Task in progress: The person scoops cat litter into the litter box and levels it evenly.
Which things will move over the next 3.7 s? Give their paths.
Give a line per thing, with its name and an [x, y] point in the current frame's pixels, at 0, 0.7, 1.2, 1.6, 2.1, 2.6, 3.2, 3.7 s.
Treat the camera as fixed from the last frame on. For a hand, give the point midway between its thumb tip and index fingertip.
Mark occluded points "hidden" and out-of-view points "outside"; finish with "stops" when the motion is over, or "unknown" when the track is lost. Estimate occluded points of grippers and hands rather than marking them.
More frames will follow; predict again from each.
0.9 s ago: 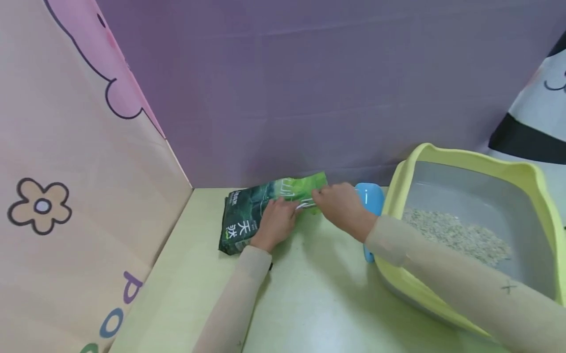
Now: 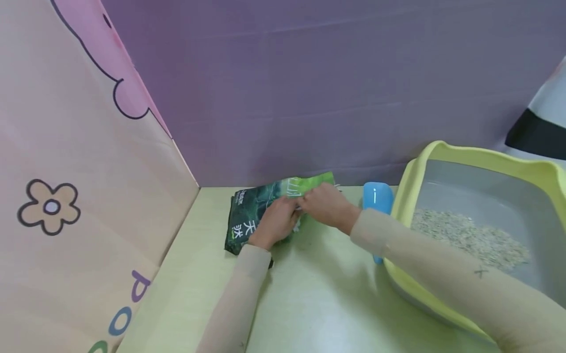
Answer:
white bag sealing clip: [311, 200] [310, 203] [311, 204] [311, 204] [312, 205] [315, 209] [322, 207] [322, 207]
left hand: [305, 210] [306, 208] [307, 208] [306, 208] [307, 207] [310, 212] [310, 221] unknown
right hand: [308, 206] [305, 205] [310, 206] [309, 206] [309, 206] [309, 209] [304, 233] unknown

